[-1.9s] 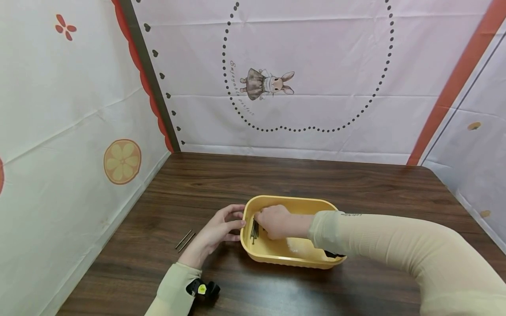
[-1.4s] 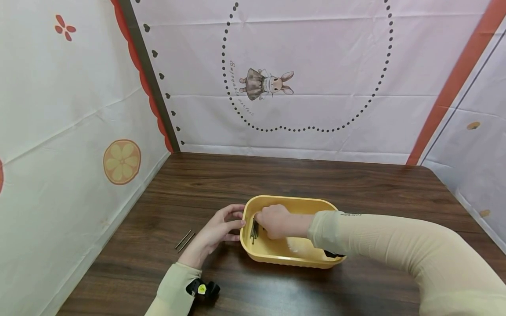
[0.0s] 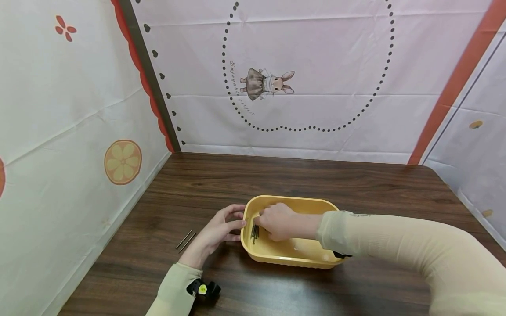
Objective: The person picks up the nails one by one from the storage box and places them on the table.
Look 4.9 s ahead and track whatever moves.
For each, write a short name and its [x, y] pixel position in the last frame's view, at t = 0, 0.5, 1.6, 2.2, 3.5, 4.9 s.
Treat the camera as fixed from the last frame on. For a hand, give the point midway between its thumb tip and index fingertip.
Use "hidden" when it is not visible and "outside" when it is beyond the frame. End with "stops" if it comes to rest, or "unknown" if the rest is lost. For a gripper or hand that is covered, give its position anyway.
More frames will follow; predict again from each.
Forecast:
right hand: [263, 230] [262, 226] [272, 205] [296, 200] [359, 207] [356, 234]

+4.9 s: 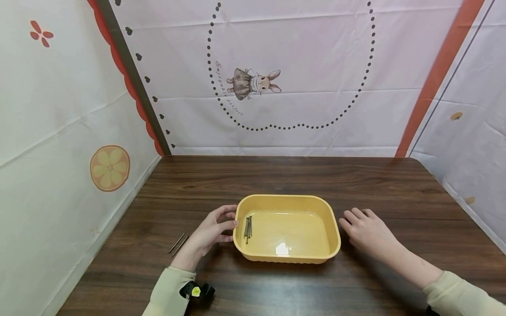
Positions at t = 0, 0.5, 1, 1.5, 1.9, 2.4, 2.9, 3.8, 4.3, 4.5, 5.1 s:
right hand: [346, 229] [345, 231] [345, 231] [344, 231] [345, 231] [345, 231] [349, 234] [349, 234] [355, 227] [357, 219] [358, 204]

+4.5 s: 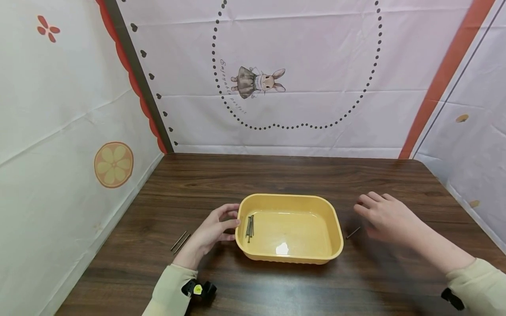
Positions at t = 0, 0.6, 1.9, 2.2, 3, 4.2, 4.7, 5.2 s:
right hand: [360, 220] [362, 205] [316, 185] [296, 191] [262, 209] [246, 223] [246, 227] [246, 228]

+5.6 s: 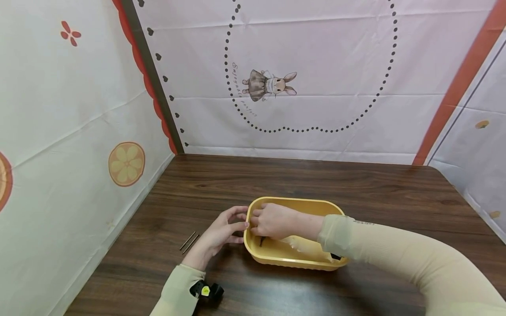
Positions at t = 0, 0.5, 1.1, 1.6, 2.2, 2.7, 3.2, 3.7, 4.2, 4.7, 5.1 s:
thin metal nail: hidden hidden hidden hidden hidden hidden [276, 203] [293, 198] [312, 195] [329, 199] [350, 209]
right hand: [256, 234] [256, 233] [257, 233] [259, 228] [264, 210] [265, 206] [274, 199] [294, 192] [312, 191] [330, 194] [349, 204]

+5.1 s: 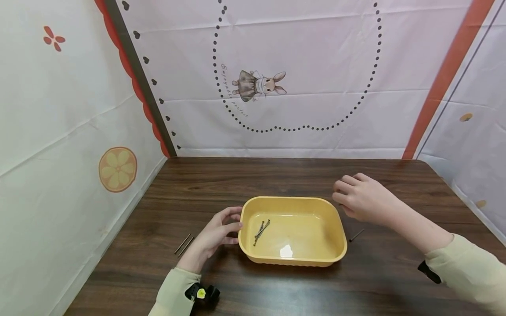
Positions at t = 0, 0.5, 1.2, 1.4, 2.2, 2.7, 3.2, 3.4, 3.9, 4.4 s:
thin metal nail: [341, 205] hidden hidden hidden hidden hidden hidden hidden hidden [360, 240]
right hand: [339, 200] [352, 212] [358, 233] [358, 235] [356, 235] [355, 235] [355, 235] [356, 237] [359, 241] [361, 237]

